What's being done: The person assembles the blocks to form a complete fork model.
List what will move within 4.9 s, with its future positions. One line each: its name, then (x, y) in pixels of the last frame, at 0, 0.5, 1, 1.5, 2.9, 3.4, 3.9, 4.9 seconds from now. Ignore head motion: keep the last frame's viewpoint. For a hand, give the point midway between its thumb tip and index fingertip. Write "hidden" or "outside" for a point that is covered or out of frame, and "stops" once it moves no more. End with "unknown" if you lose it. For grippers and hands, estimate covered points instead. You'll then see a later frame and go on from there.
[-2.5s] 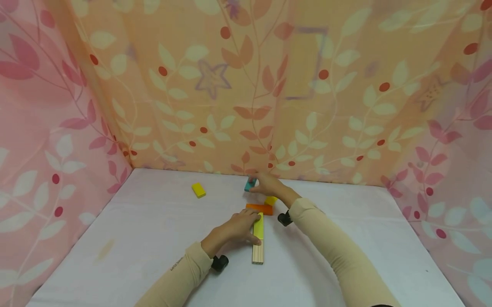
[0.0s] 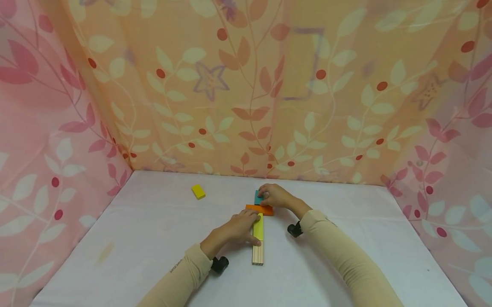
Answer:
left hand: (260, 233) (260, 233) (260, 233) (260, 233) (259, 234) (238, 215) (223, 204) (203, 192)
right hand: (258, 202) (258, 203) (259, 202) (258, 202) (259, 209) (257, 220) (257, 230) (254, 237)

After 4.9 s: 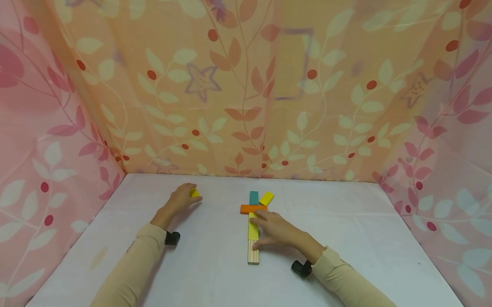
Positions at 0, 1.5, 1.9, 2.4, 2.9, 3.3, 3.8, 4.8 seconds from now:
short yellow block: (194, 193) (193, 193) (193, 193) (195, 192) (197, 188) (204, 188) (215, 184) (236, 188)
left hand: (197, 193) (193, 194) (193, 194) (193, 193) (197, 189) (203, 188) (214, 185) (235, 188)

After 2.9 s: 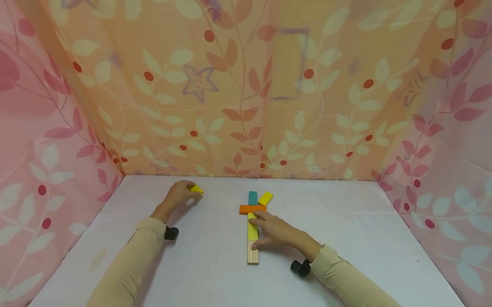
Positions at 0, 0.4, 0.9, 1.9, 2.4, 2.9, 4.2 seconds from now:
short yellow block: (196, 189) (202, 188) (214, 185) (234, 188) (240, 192) (242, 195) (242, 198)
left hand: (195, 190) (201, 188) (213, 185) (234, 189) (241, 194) (242, 197) (242, 199)

